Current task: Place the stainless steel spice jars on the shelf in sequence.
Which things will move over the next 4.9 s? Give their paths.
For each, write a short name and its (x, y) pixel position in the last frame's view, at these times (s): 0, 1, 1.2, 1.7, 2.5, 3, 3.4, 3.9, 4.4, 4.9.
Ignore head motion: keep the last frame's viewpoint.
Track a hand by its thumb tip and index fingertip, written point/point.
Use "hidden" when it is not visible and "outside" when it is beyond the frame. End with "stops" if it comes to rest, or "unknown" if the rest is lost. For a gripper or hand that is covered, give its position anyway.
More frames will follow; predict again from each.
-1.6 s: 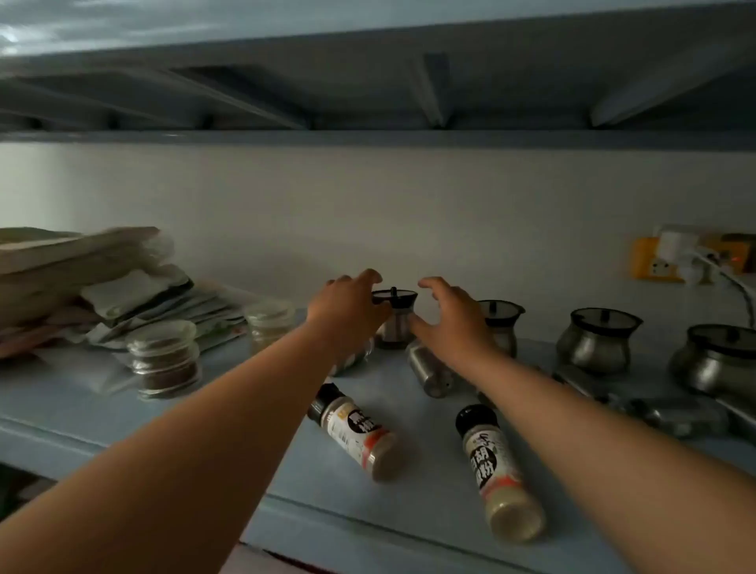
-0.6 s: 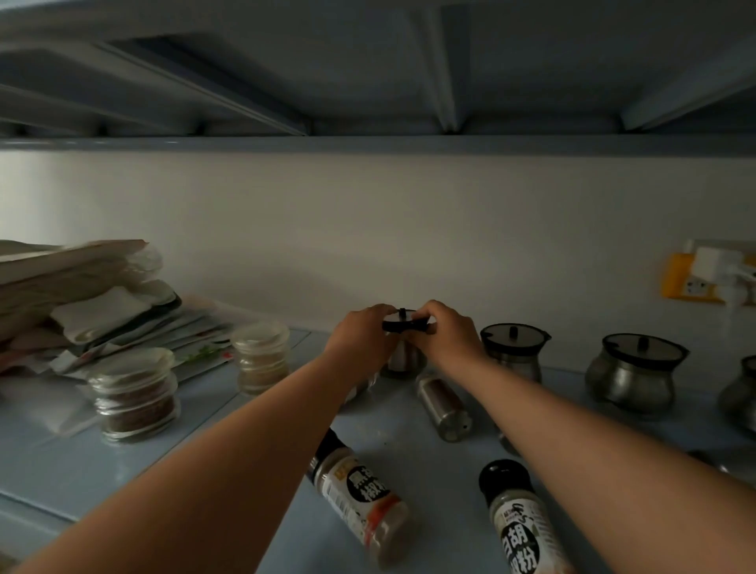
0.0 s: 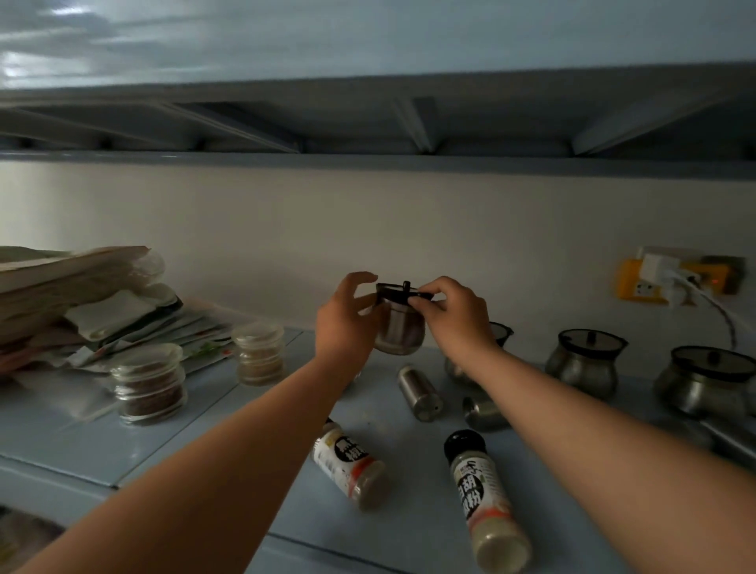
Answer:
stainless steel spice jar with black lid: (400, 320) (581, 342) (647, 346) (708, 348) (653, 337) (600, 341) (531, 346) (441, 310) (410, 305) (391, 312)
left hand: (382, 302)/(378, 276) (588, 316)/(536, 311) (684, 314)/(596, 289) (633, 349)/(645, 363) (581, 347)/(560, 313) (569, 383)/(550, 333) (516, 382)/(488, 325) (410, 324)/(419, 302) (394, 303)/(400, 306) (384, 317)/(374, 322)
right hand: (412, 294)/(416, 292) (600, 353)/(673, 236) (563, 403)/(700, 277) outside/(738, 302) (695, 418)/(644, 332) (638, 412)/(645, 343) (536, 407)/(553, 345) (431, 343)/(455, 306) (402, 319)/(420, 304) (378, 330)/(402, 314)

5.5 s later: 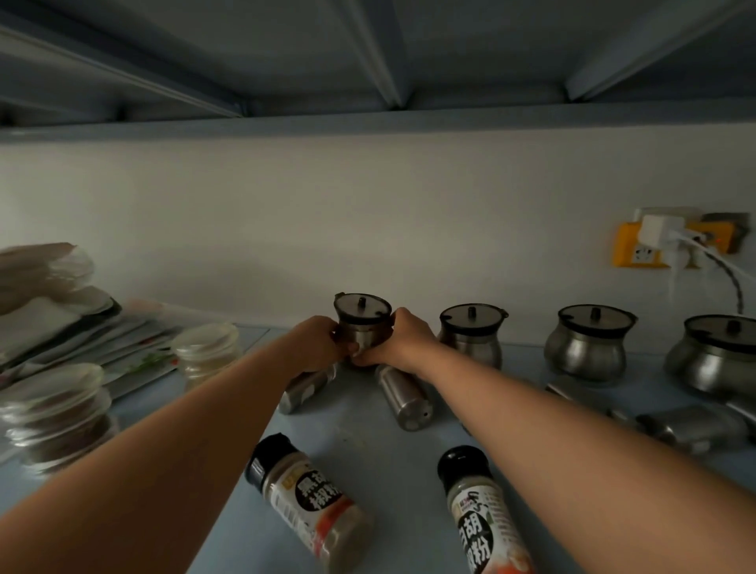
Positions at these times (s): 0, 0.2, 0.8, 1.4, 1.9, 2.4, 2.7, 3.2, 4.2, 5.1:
stainless steel spice jar with black lid: (472, 335) (472, 335) (472, 335) (481, 341) (494, 333) (592, 332) outside hidden hidden hidden
left hand: (354, 342)/(340, 338) (355, 344)/(340, 341) (333, 307)/(353, 295) (475, 344)/(443, 340) (470, 325)/(470, 321) (525, 333)/(523, 288) (711, 420)/(640, 310) unknown
right hand: (339, 361)/(369, 333) (354, 358)/(381, 331) (427, 304)/(420, 313) (483, 345)/(489, 314) (485, 322)/(495, 304) (586, 304)/(593, 262) outside unknown

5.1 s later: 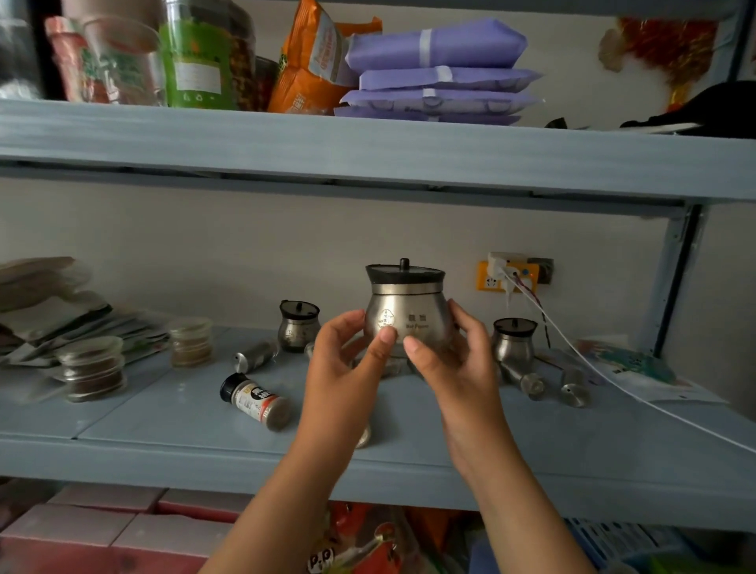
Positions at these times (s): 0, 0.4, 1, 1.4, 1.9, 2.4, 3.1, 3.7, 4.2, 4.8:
stainless steel spice jar with black lid: (408, 312) (390, 298) (371, 315) (371, 325) (367, 328) stops
stainless steel spice jar with black lid: (426, 323) (426, 323) (426, 323) (426, 323) (426, 323) (426, 323) (453, 325) (458, 306) (488, 307) (540, 309)
left hand: (391, 329)/(372, 306) (381, 311)/(366, 291) (359, 325)/(363, 326) (359, 336)/(350, 335) (353, 333)/(347, 334) (383, 319)/(389, 309) (438, 327)/(431, 302) (439, 314)/(437, 280) (437, 291)/(440, 281) (483, 320)/(474, 306)
right hand: (404, 345)/(438, 299) (384, 317)/(408, 286) (357, 326)/(380, 311) (355, 341)/(362, 332) (357, 344)/(364, 336) (426, 306)/(425, 319) (438, 328)/(452, 321) (438, 304)/(464, 279) (466, 294)/(505, 259) (533, 291)/(532, 262)

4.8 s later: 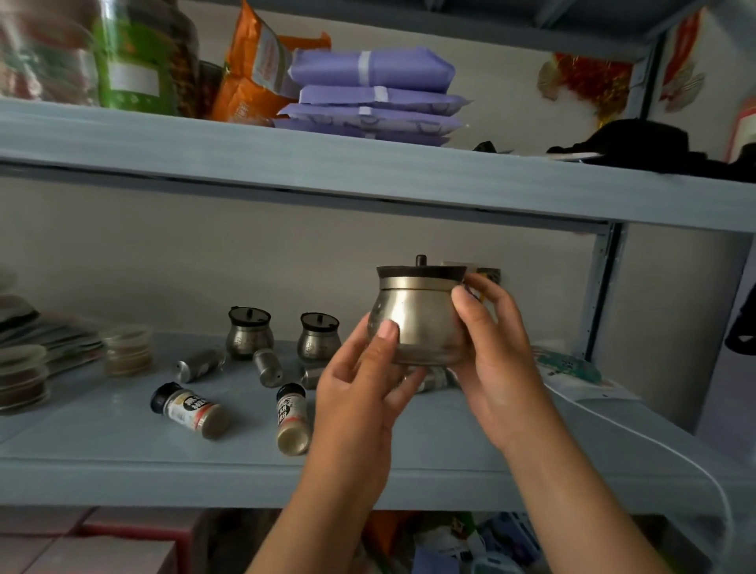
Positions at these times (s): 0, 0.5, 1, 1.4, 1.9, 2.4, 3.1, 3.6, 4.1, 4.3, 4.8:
stainless steel spice jar with black lid: (421, 314) (428, 312) (431, 310) (438, 317) (421, 301) (396, 306) (389, 340) (389, 341) stops
left hand: (403, 325)/(403, 312) (412, 345)/(384, 294) (439, 363)/(385, 299) (429, 359)/(402, 306) (420, 322)/(407, 308) (394, 320)/(385, 317) (386, 357)/(373, 352) (381, 342)/(366, 335) (434, 353)/(432, 337) (446, 345)/(438, 329) (442, 325)/(440, 325)
right hand: (449, 298)/(455, 271) (449, 329)/(461, 297) (472, 328)/(445, 305) (455, 352)/(450, 308) (425, 320)/(423, 311) (392, 315)/(402, 307) (383, 349)/(390, 349) (401, 341)/(411, 336) (465, 332)/(465, 323) (469, 337)/(478, 327) (450, 345)/(464, 336)

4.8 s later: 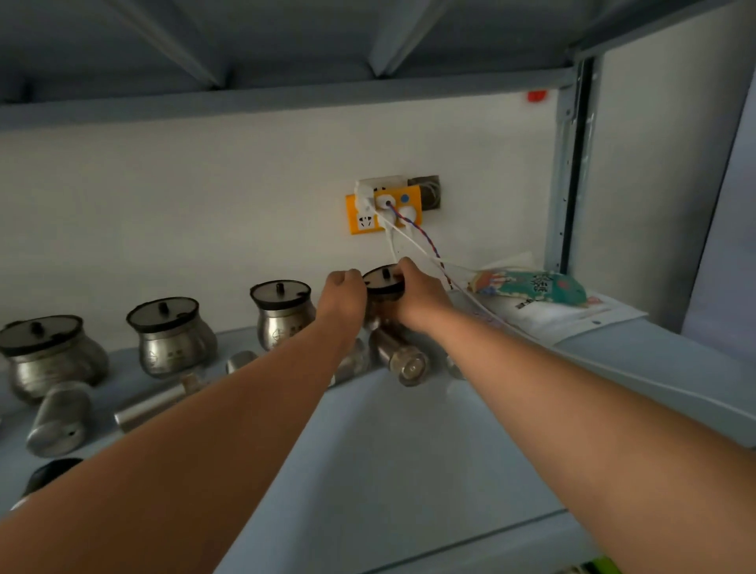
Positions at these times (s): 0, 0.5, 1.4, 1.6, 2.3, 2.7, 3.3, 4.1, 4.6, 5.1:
stainless steel spice jar with black lid: (385, 296) (392, 279) (246, 412) (160, 451) outside (170, 394) (397, 243) (388, 286) (395, 294) (395, 297)
left hand: (352, 274)/(355, 273) (355, 256)/(359, 252) outside/(169, 409) unknown
right hand: (370, 302)/(390, 282) (370, 272)/(401, 227) (168, 427)/(294, 264) unknown

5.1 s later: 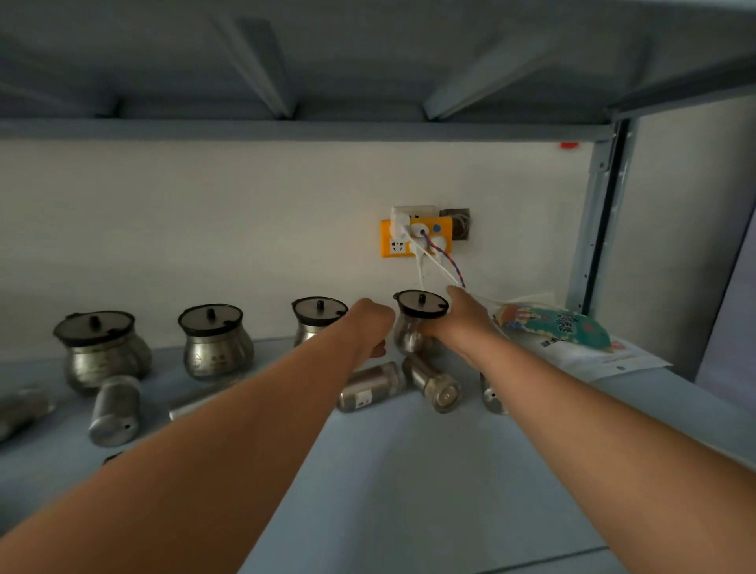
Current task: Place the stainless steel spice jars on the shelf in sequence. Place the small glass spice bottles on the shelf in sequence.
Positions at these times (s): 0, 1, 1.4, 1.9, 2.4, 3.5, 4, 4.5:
small steel and glass salt shaker: (21, 411) (21, 411) (21, 411) (21, 411) (11, 416) outside outside outside
left hand: (383, 319)/(389, 326) outside outside outside outside outside outside outside
right hand: (405, 321)/(430, 297) (91, 393)/(83, 384) outside (25, 358)/(13, 356) (15, 372)/(3, 372) outside outside outside

